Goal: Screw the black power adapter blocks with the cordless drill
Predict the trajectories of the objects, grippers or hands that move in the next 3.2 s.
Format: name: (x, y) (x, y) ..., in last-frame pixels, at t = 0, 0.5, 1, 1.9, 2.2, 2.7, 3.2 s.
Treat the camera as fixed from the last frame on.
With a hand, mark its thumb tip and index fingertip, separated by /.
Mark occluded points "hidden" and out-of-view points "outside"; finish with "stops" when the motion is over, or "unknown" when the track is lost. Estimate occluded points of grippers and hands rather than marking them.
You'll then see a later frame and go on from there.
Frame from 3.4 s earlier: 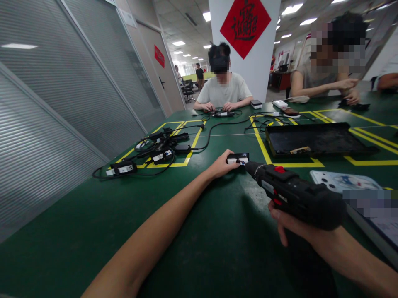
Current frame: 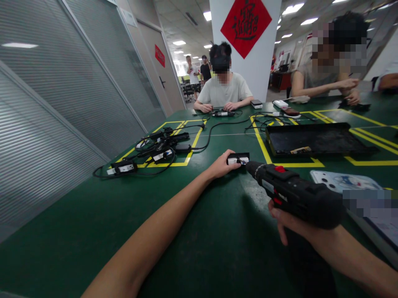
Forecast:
right hand: (273, 209)/(272, 217) (276, 208)/(274, 215) (274, 209)/(277, 222) (275, 208)/(273, 214) (275, 209)/(274, 216) (273, 207)/(272, 213) (274, 207)/(284, 234)

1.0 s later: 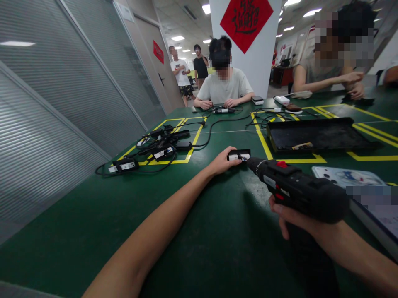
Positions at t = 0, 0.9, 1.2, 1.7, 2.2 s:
right hand: (276, 204)/(279, 217) (276, 203)/(274, 209) (276, 204)/(275, 211) (275, 202)/(273, 208) (275, 202)/(285, 228)

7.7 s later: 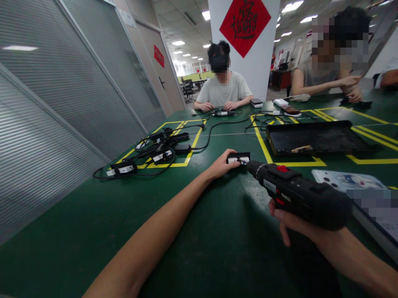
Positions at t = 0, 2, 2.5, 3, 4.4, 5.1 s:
black and red cordless drill: hidden (297, 192) (298, 192) (299, 192) (287, 196) (292, 194)

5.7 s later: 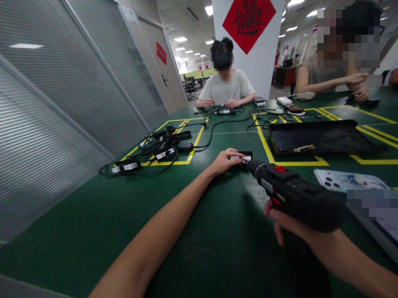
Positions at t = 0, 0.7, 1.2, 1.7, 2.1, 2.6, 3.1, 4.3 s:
black and red cordless drill: (295, 194) (297, 193) (295, 193) (294, 194) (303, 191) stops
right hand: (272, 207)/(265, 195) (272, 206)/(265, 196) (272, 207)/(266, 205) (271, 209)/(264, 202) (276, 205)/(273, 183) (278, 204)/(276, 210) stops

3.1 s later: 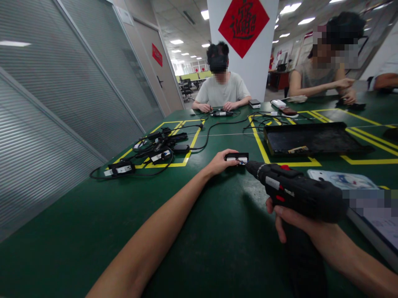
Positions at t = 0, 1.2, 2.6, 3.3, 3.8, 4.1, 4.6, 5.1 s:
right hand: (276, 204)/(270, 208) (275, 204)/(272, 209) (271, 205)/(268, 209) (271, 204)/(269, 185) (272, 204)/(270, 178) (271, 204)/(269, 179) (270, 204)/(265, 187) (270, 206)/(269, 202)

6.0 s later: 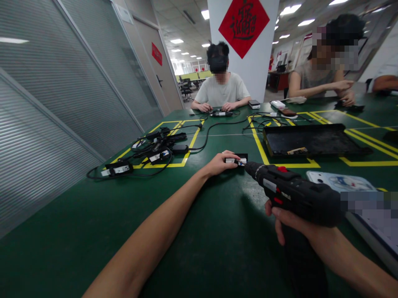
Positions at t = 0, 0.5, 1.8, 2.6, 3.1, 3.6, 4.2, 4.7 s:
right hand: (269, 207)/(265, 192) (270, 206)/(270, 177) (269, 208)/(267, 185) (269, 208)/(267, 187) (269, 208)/(266, 196) (269, 207)/(266, 183) (268, 207)/(267, 198) (268, 207)/(267, 189)

